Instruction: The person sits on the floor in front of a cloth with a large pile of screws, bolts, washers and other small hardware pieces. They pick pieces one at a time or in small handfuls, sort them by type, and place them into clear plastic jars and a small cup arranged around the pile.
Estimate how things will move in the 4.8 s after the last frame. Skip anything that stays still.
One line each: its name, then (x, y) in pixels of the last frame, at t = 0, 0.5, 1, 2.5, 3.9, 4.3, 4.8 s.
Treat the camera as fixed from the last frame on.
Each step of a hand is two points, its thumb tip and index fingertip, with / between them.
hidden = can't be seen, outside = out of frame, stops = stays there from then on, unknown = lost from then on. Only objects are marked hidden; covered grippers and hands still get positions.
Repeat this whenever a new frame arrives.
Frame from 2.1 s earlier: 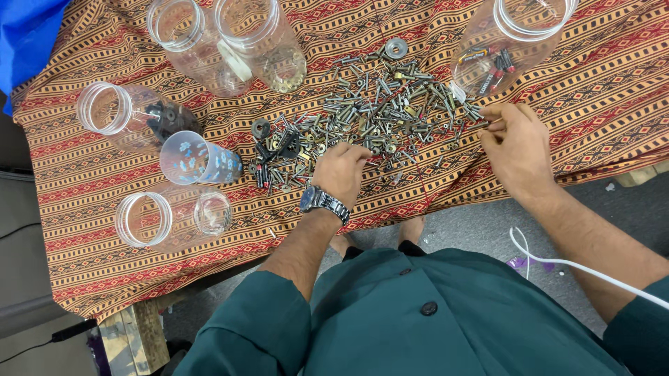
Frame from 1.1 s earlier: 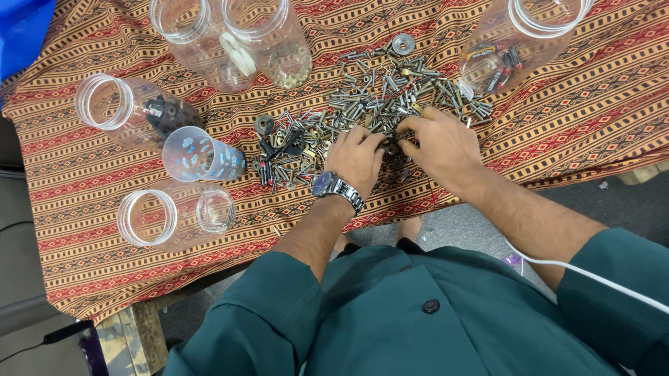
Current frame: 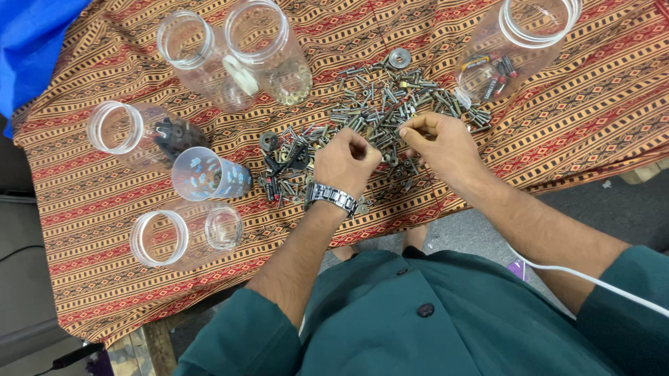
small metal nut: (400, 129) (320, 104) (242, 34) hidden hidden hidden hidden
left hand: (376, 149)/(364, 149) (277, 69)/(273, 60) (221, 50)/(220, 42) (322, 187)/(321, 174) (350, 180)/(342, 147) (339, 181)/(331, 153) (338, 191)/(328, 165)
right hand: (403, 134)/(401, 134) (324, 108)/(319, 105) (258, 46)/(244, 27) (389, 167)/(381, 150) (392, 161)/(373, 143) (394, 149)/(388, 140) (375, 159)/(378, 151)

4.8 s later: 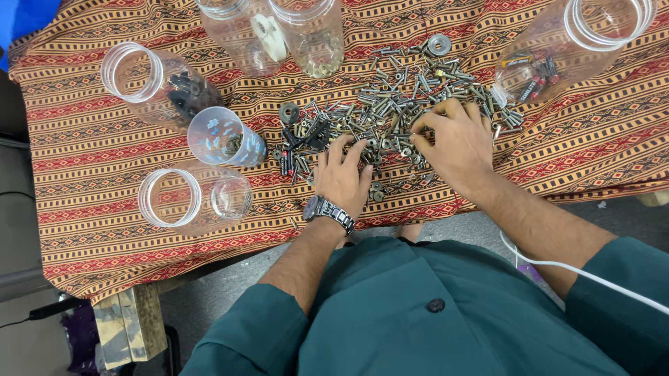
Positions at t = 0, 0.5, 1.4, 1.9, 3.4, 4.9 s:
small metal nut: hidden (412, 135) (376, 77) (344, 19) hidden hidden
small metal nut: hidden hidden (332, 39) outside hidden hidden
left hand: (369, 170)/(363, 142) (346, 145)/(350, 133) (328, 40)/(327, 35) outside (343, 159)/(345, 154) (377, 145)/(378, 132)
right hand: (414, 142)/(417, 134) (413, 140)/(416, 133) (380, 84)/(376, 80) (348, 18)/(343, 10) (435, 137)/(428, 127) (429, 146)/(429, 141)

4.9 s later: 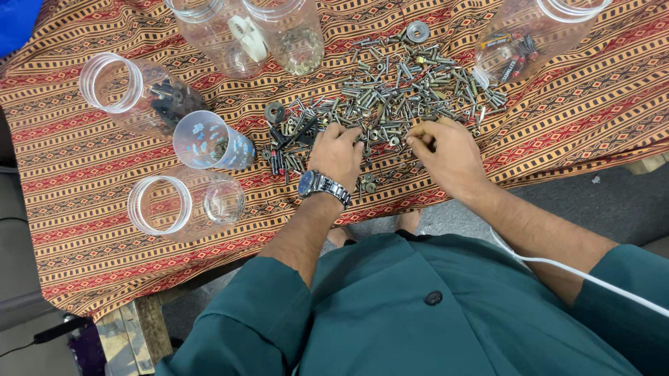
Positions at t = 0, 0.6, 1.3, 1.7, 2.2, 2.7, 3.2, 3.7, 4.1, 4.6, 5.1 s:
few small silver nuts: (407, 137) (409, 138) (407, 139) (404, 103) (333, 60) (279, 5) outside hidden hidden hidden hidden
left hand: (360, 145)/(359, 132) (361, 142)/(357, 134) (351, 129)/(350, 128) (346, 109)/(344, 102) (283, 2)/(283, 7) outside (289, 52)/(264, 25) (345, 160)/(345, 146) (352, 160)/(347, 148) (362, 153)/(362, 141) (366, 161)/(370, 151)
right hand: (409, 143)/(410, 138) (412, 143)/(412, 138) (411, 143)/(412, 137) (406, 104)/(403, 109) (333, 64)/(336, 64) (284, 2)/(288, 5) outside (319, 39)/(325, 38) (401, 139)/(402, 128) (410, 134)/(407, 121) (425, 116)/(415, 109)

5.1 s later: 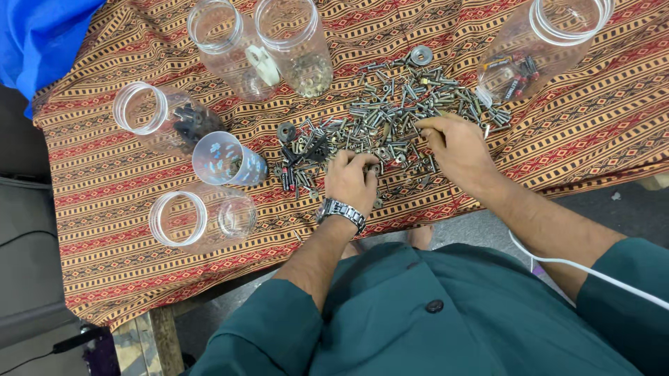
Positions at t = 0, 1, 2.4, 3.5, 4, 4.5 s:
small silver nut: hidden (406, 123) (418, 146) (286, 18) outside hidden
left hand: (373, 172)/(376, 163) (370, 165)/(372, 159) (382, 154)/(376, 153) (273, 14)/(268, 15) (265, 16)/(263, 9) (264, 5)/outside
right hand: (427, 129)/(418, 123) (408, 128)/(409, 123) (421, 149)/(422, 145) (294, 22)/(287, 19) outside (273, 19)/outside

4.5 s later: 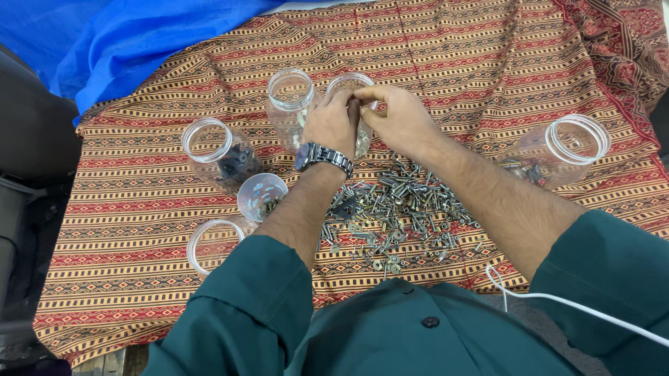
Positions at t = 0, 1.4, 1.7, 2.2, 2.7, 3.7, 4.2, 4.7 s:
left hand: (355, 101)/(351, 94) (407, 250)/(413, 232) (412, 255)/(415, 235) (410, 253)/(413, 232) (411, 254)/(414, 232) (441, 242)/(448, 228) (436, 252)/(448, 237) (437, 250)/(452, 238)
right hand: (362, 112)/(356, 94) (451, 227)/(444, 208) (481, 229)/(477, 220) (481, 231)/(480, 224) (503, 223)/(502, 212) (495, 221)/(494, 212) (519, 244)/(520, 229) (528, 243)/(529, 225)

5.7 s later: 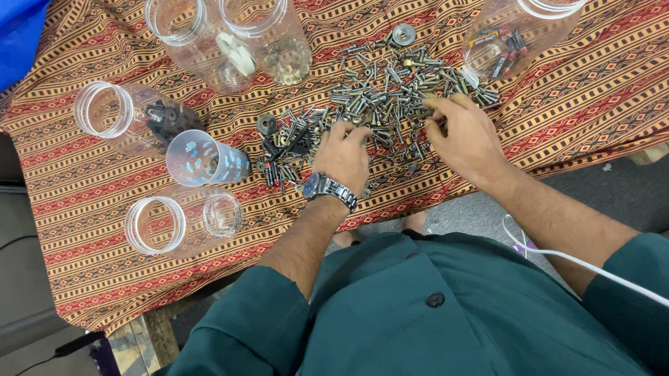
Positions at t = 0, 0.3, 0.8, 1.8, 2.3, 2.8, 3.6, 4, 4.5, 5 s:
few small metal nuts: hidden hidden hidden (373, 116) (393, 118) (346, 93) (285, 13) outside outside hidden
left hand: (362, 148)/(369, 134) (356, 154)/(359, 137) (320, 142)/(317, 127) (313, 132)/(311, 125) (316, 130)/(310, 128) (318, 99)/(317, 89) outside (246, 8)/(242, 13) (332, 120)/(329, 108) (331, 162)/(340, 147)
right hand: (430, 123)/(423, 107) (397, 129)/(386, 117) (350, 124)/(354, 121) (360, 126)/(367, 120) (377, 128)/(381, 121) (349, 99)/(348, 94) (286, 18)/(286, 21) outside/(263, 0) outside (350, 82)/(352, 75)

